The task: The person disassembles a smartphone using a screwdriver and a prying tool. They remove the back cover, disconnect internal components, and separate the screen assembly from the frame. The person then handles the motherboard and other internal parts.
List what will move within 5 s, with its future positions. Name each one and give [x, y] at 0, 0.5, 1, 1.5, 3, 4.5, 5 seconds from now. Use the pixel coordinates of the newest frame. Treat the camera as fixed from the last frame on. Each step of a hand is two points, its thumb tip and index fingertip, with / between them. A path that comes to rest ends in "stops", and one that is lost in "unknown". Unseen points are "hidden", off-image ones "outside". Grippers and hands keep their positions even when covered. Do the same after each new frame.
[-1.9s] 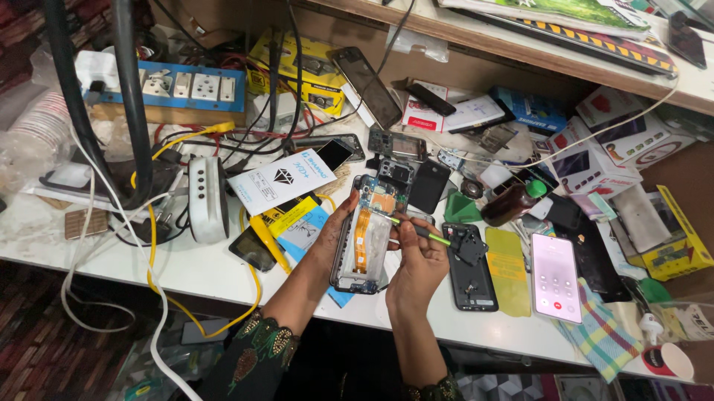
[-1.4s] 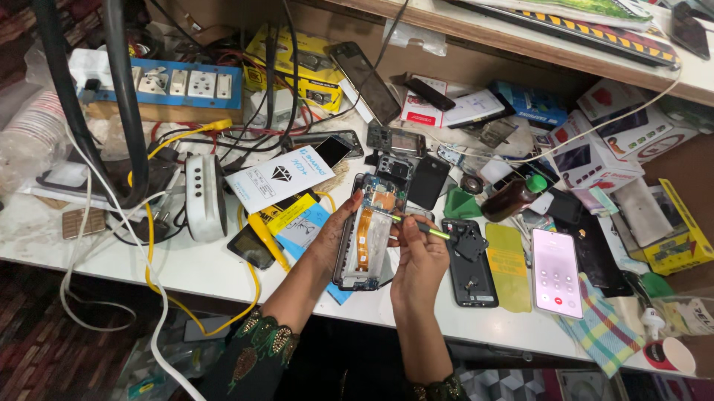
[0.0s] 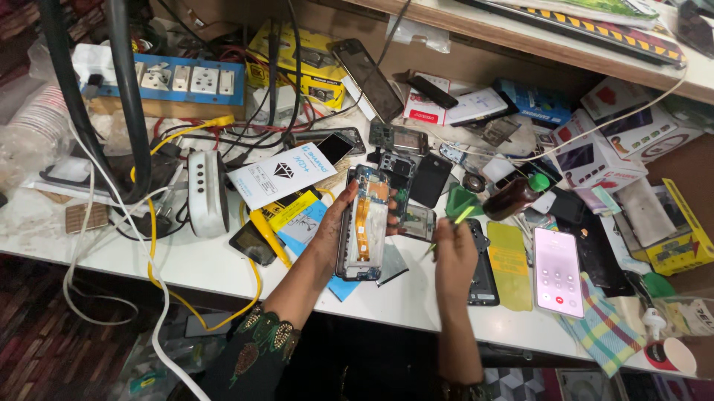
smartphone mid-frame with motherboard: [367, 224] [366, 221] [365, 214] [353, 220] [353, 233] [335, 233] [334, 230]
phone screen with orange flex cable: hidden hidden [345, 207] [327, 213] [327, 230] [310, 239] [309, 237]
green and black screwdriver: [452, 228] [436, 242] [421, 255] stops
left hand: [352, 181]/[391, 193] [352, 181]/[382, 189] [346, 181]/[374, 178] [305, 186]/[357, 183] [308, 194]/[341, 185] [295, 182]/[331, 182] [294, 184]/[337, 185]
right hand: [443, 216]/[436, 223] [403, 230]/[415, 232] [355, 236]/[388, 215] [336, 253]/[381, 225] [339, 281]/[362, 239] [379, 269]/[378, 251] [368, 272]/[367, 265]

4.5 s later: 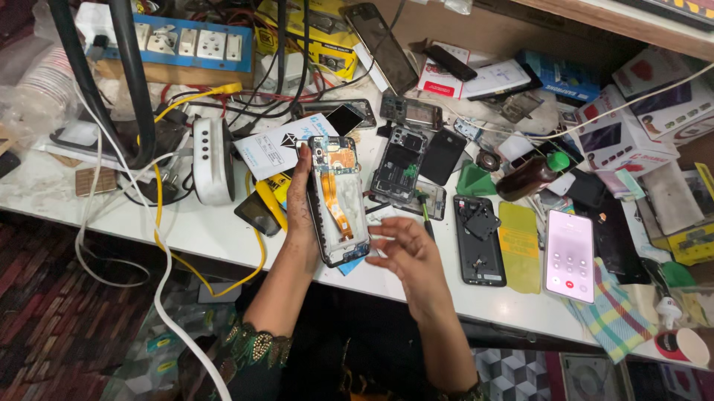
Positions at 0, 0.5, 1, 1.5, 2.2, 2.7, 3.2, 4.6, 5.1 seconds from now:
smartphone mid-frame with motherboard: [339, 200] [338, 198] [342, 201] [343, 202] [342, 205] [337, 203] [334, 197] [323, 202] [321, 202]
phone screen with orange flex cable: [314, 206] [312, 203] [316, 204] [319, 205] [319, 206] [312, 205] [309, 202] [298, 212] [296, 213]
green and black screwdriver: [427, 223] [427, 223] [427, 223] [427, 223] [427, 223] [429, 220] [431, 217] [410, 293] [409, 293]
left hand: [299, 146]/[337, 149] [297, 147]/[343, 151] [304, 152]/[336, 147] [311, 153]/[348, 154] [311, 159]/[347, 159] [300, 152]/[337, 151] [291, 146]/[327, 142] [264, 192]/[300, 158] [262, 194]/[299, 159]
right hand: [383, 240]/[383, 222] [372, 243]/[371, 236] [355, 267]/[360, 248] [357, 268]/[358, 254] [352, 273]/[356, 256] [379, 262]/[389, 237] [428, 230]/[442, 219] [380, 263]/[393, 260] [377, 264]/[393, 260]

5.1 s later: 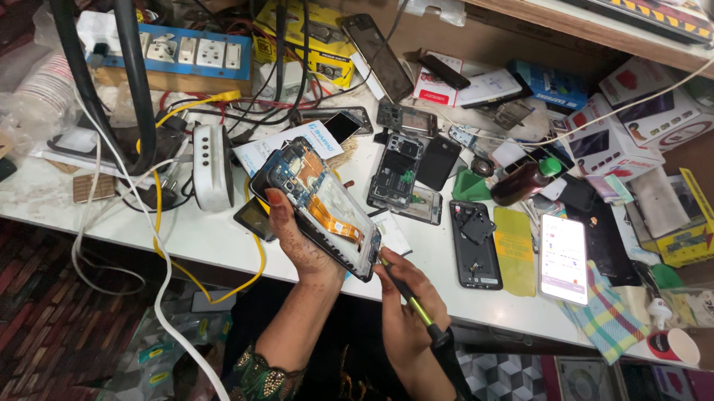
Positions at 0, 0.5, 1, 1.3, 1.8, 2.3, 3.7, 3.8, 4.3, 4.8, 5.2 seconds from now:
smartphone mid-frame with motherboard: [324, 209] [324, 209] [320, 209] [321, 208] [321, 216] [321, 211] [322, 210] [323, 210] [322, 212] [339, 217] [375, 237]
phone screen with orange flex cable: [299, 219] [301, 219] [295, 219] [297, 219] [296, 226] [296, 222] [297, 221] [299, 221] [301, 221] [315, 223] [349, 224]
green and black screwdriver: [409, 299] [411, 292] [424, 277] [401, 309] [413, 302] [414, 296] [402, 302] [402, 302] [442, 246] [424, 229] hidden
left hand: [267, 201]/[301, 166] [270, 206]/[300, 168] [262, 206]/[299, 171] [269, 211]/[294, 173] [261, 215]/[295, 177] [262, 211]/[295, 173] [267, 211]/[295, 170] [270, 211]/[293, 170] [270, 204]/[298, 170] [289, 190]/[327, 173] [337, 202]/[376, 198]
right hand: [378, 270]/[394, 266] [379, 267]/[393, 262] [385, 263]/[398, 257] [372, 272]/[380, 267] [390, 268]/[396, 270] [380, 269]/[395, 269] [374, 271]/[381, 267] [374, 270]/[383, 266] [422, 241]/[442, 228] [417, 244]/[435, 235] [367, 263]/[401, 210]

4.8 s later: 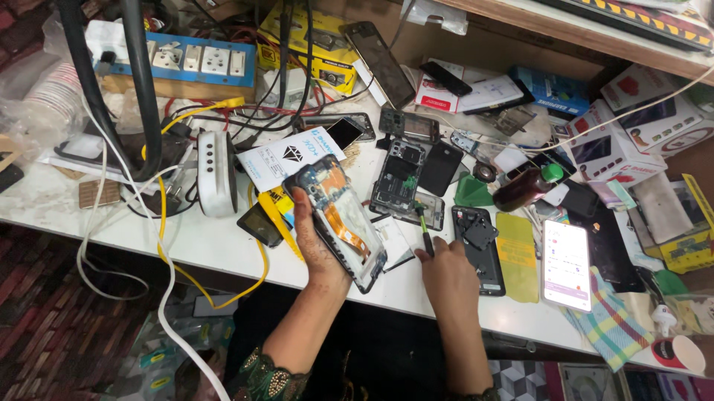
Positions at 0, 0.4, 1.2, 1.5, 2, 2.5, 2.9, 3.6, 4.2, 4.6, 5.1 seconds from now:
smartphone mid-frame with motherboard: [341, 223] [378, 243] [375, 243] [373, 242] [367, 232] [361, 228] [366, 228] [377, 221] [390, 219] [399, 213] [420, 201]
phone screen with orange flex cable: [318, 228] [352, 229] [353, 215] [349, 215] [343, 204] [336, 204] [342, 203] [357, 208] [365, 204] [361, 217] [351, 226]
green and black screwdriver: [426, 234] hidden hidden hidden [427, 249] stops
left hand: [292, 196]/[330, 179] [340, 207]/[379, 203] [352, 218]/[369, 198] [342, 209]/[366, 197] [342, 211]/[350, 182] [336, 211]/[341, 180] [342, 204]/[347, 179] [366, 186]/[366, 180] [375, 176]/[376, 178] [374, 175]/[376, 185] [369, 165]/[377, 198]
right hand: [420, 248]/[437, 239] [370, 268]/[404, 216] [383, 248]/[381, 243] [389, 249]/[393, 248] [374, 267]/[383, 253] [378, 258]/[385, 258] [390, 254]/[407, 253] [362, 263]/[390, 220] [376, 255]/[422, 211] [388, 246]/[449, 205] [420, 227]/[451, 195]

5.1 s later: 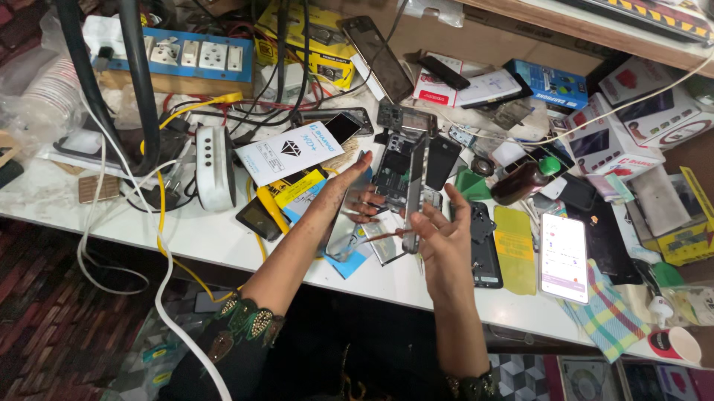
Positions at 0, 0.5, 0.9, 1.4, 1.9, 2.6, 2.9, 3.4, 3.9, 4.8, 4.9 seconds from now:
smartphone mid-frame with motherboard: [415, 192] [442, 196] [452, 220] [438, 236] [437, 240] [453, 236] [444, 235] [398, 204] [373, 180] [373, 188] [372, 187]
phone screen with orange flex cable: [347, 217] [334, 197] [280, 169] [304, 167] [281, 159] [292, 154] stops
green and black screwdriver: [420, 237] [420, 237] [420, 237] [420, 237] [420, 237] [420, 237] [420, 237] [420, 237] [420, 237] [433, 227] [438, 228]
left hand: [365, 157]/[373, 191] [318, 138]/[353, 167] [220, 128]/[282, 140] [287, 119]/[304, 130] [296, 149]/[288, 131] [400, 167]/[398, 164] [405, 186]/[430, 198] [370, 180]/[427, 178] [353, 143]/[400, 162] [359, 147]/[401, 162] [359, 146]/[401, 163]
right hand: [415, 217]/[447, 186] [444, 221]/[466, 193] [432, 261]/[478, 224] [417, 274]/[467, 234] [419, 279]/[470, 235] [466, 269]/[467, 232] [493, 257]/[434, 227] [434, 239]/[383, 232] [434, 241]/[442, 243] [419, 244]/[435, 227] [433, 242]/[448, 220]

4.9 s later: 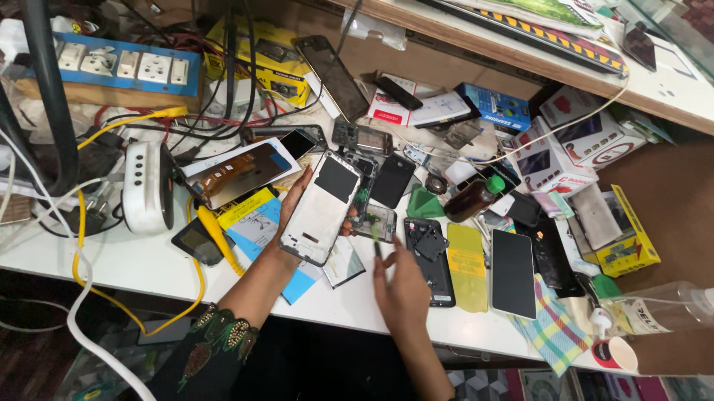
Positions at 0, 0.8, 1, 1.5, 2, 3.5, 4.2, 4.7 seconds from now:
smartphone mid-frame with motherboard: [320, 208] [326, 210] [327, 210] [349, 206] [375, 205] [365, 226] stops
green and black screwdriver: [378, 251] [441, 273] [416, 283] [405, 278] [420, 249] [378, 222] [376, 228] [371, 230]
left hand: [306, 167]/[349, 184] [313, 169]/[354, 189] [316, 171]/[355, 192] [328, 171]/[371, 186] [342, 144]/[395, 163] [342, 158]/[393, 180] [347, 158]/[395, 183] [351, 160]/[396, 184]
right hand: [382, 262]/[396, 240] [432, 257]/[439, 250] [406, 259]/[408, 245] [383, 258]/[393, 256] [395, 233]/[410, 228] [360, 199]/[368, 192] [359, 202]/[368, 200] [356, 205]/[364, 202]

